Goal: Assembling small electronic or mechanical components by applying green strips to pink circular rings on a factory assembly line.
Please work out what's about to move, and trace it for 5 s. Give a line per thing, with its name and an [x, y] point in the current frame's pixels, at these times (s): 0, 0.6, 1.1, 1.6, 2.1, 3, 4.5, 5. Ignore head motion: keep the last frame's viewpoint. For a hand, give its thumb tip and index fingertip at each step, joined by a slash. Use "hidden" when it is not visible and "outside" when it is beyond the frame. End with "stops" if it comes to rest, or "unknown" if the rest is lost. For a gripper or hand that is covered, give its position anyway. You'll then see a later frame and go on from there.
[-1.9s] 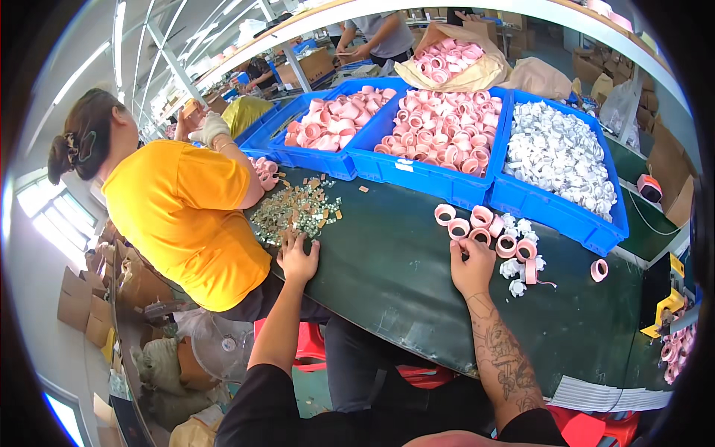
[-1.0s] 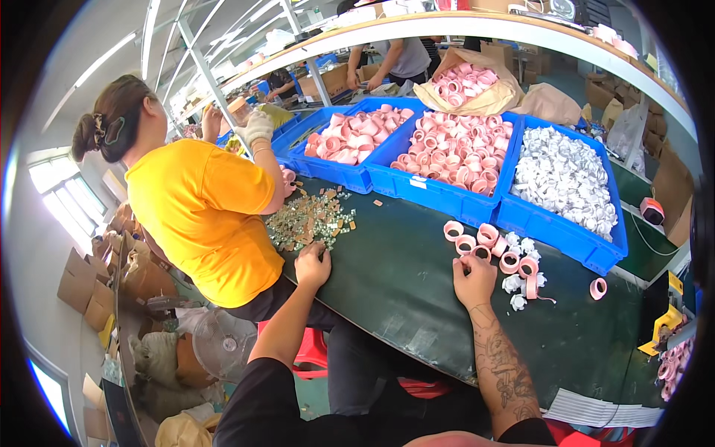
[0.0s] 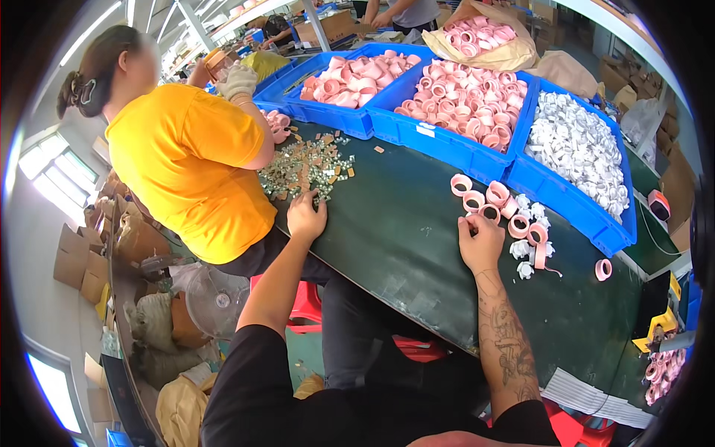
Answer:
left hand: [322, 201]/[316, 191] [320, 200]/[316, 196] [318, 201]/[313, 191] [316, 201]/[311, 195] [317, 192]/[311, 189] [599, 382]/[586, 368] [444, 220]/[445, 199] [447, 223]/[452, 195]

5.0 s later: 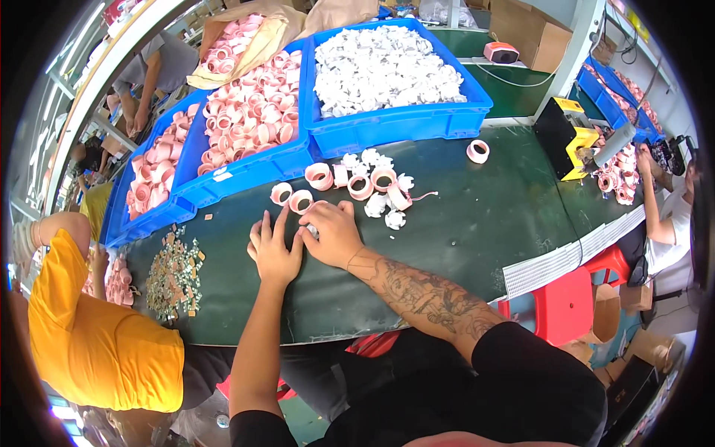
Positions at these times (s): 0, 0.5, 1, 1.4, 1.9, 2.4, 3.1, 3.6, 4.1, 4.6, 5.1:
handful of white plastic parts: hidden hidden hidden [381, 60] [411, 60] [420, 185] [425, 175] [425, 175] [425, 175] [425, 175] hidden
handful of white plastic parts: hidden hidden hidden hidden hidden hidden hidden [381, 81] [398, 54] [401, 125] [397, 179]
right hand: [304, 231]/[305, 223] [370, 86]/[378, 48] [368, 78]/[365, 53] [368, 73]/[371, 47] [384, 69]/[394, 42] [390, 172]/[390, 149] [389, 102]/[389, 67] [381, 93]/[382, 66] [382, 58]/[401, 39] [388, 153]/[398, 116] [386, 186]/[368, 135]

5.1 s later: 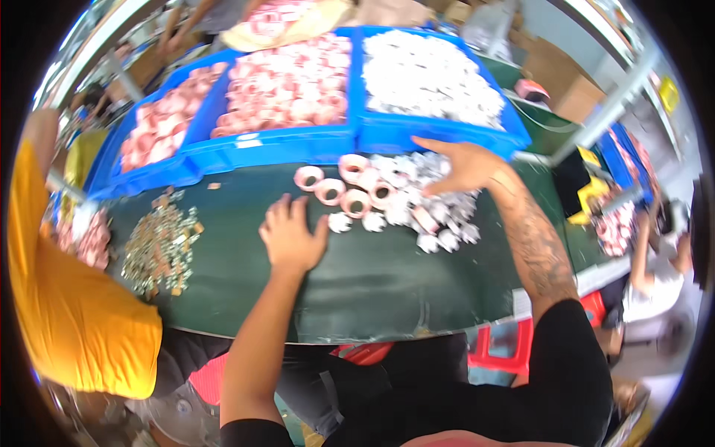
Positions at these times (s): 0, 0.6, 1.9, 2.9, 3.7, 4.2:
handful of white plastic parts: hidden hidden [469, 65] [439, 186] [451, 189] hidden
left hand: [327, 219]/[304, 197] [339, 219]/[314, 195] [337, 218]/[315, 197] [331, 216]/[308, 195] [329, 214]/[307, 195] [313, 204]/[296, 197]
right hand: [431, 194]/[421, 140] [417, 88]/[416, 54] [450, 65]/[469, 57] [434, 205]/[428, 162] [331, 294]/[353, 295] [330, 277]/[346, 280]

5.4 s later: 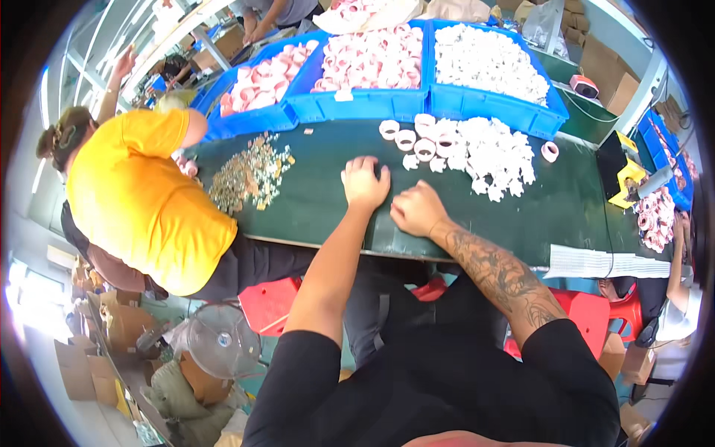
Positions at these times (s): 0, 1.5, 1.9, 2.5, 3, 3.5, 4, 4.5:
handful of pink rings: hidden [381, 83] [367, 66] [357, 117] [382, 142] hidden hidden hidden
left hand: [385, 168]/[376, 162] [382, 87]/[381, 84] [370, 66]/[367, 63] [345, 108]/[343, 105] [384, 141]/[381, 117] [415, 152]/[414, 133] [379, 96]/[373, 73] [379, 96]/[383, 78]
right hand: [396, 209]/[404, 212] [370, 214]/[382, 218] [371, 216]/[382, 220] [371, 216]/[382, 218] [372, 217]/[380, 220] [371, 211]/[378, 214] [370, 216]/[382, 218] [371, 217]/[381, 219]

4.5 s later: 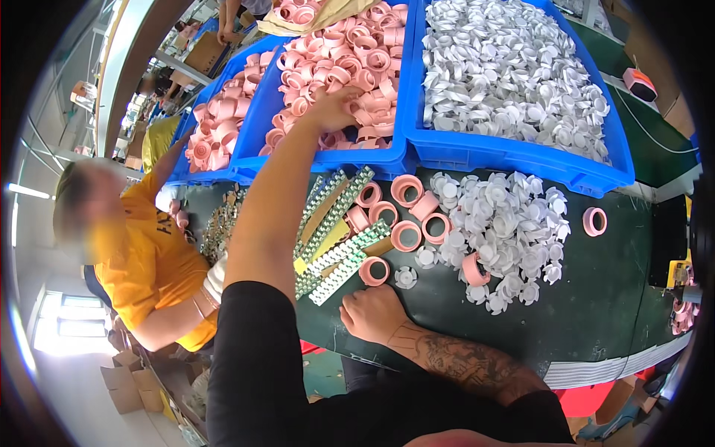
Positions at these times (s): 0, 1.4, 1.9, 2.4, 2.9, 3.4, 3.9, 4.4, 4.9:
handful of pink rings: [357, 108] [357, 102] [255, 123] [411, 209] [412, 212] [408, 217] stops
handful of pink rings: hidden hidden hidden hidden hidden hidden [381, 118] [307, 105] [427, 267]
left hand: [353, 123]/[357, 91] [365, 105]/[370, 89] [257, 110]/[263, 104] [400, 210]/[410, 181] [396, 212]/[406, 179] [368, 136]/[368, 109] [368, 135]/[365, 111] [319, 113]/[318, 100] [409, 289]/[422, 274]
right hand: [343, 311]/[355, 314] [341, 311]/[355, 314] [343, 310]/[355, 310] [344, 310]/[352, 307] [340, 308]/[351, 307] [342, 312]/[353, 313] [343, 310]/[355, 311] [339, 310]/[351, 311] [357, 348]/[366, 346]

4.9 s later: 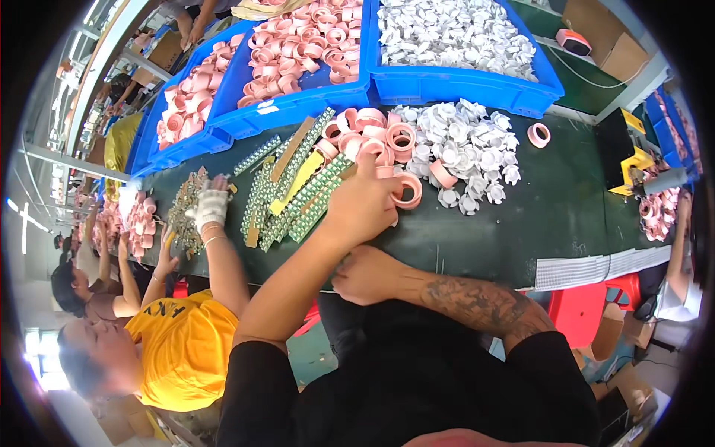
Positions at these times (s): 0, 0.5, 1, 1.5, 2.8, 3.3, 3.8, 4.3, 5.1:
handful of pink rings: [400, 188] [403, 182] [396, 178] [386, 168] [401, 179] stops
bundle of green circuit strips: [296, 184] [296, 184] [286, 187] [281, 191] [281, 207] [291, 191] [285, 177] [293, 174] [305, 185]
left hand: [387, 206]/[397, 189] [372, 199]/[388, 170] [338, 196]/[312, 161] [327, 209]/[296, 173] [313, 217]/[273, 187] [304, 204]/[269, 162] [300, 192]/[263, 167] [308, 195]/[292, 167] [320, 207]/[297, 168]
right hand: [344, 285]/[353, 282] [381, 234]/[371, 205] [366, 207]/[357, 188] [351, 180]/[345, 166] [313, 187]/[297, 175] [466, 174]/[475, 123] unknown

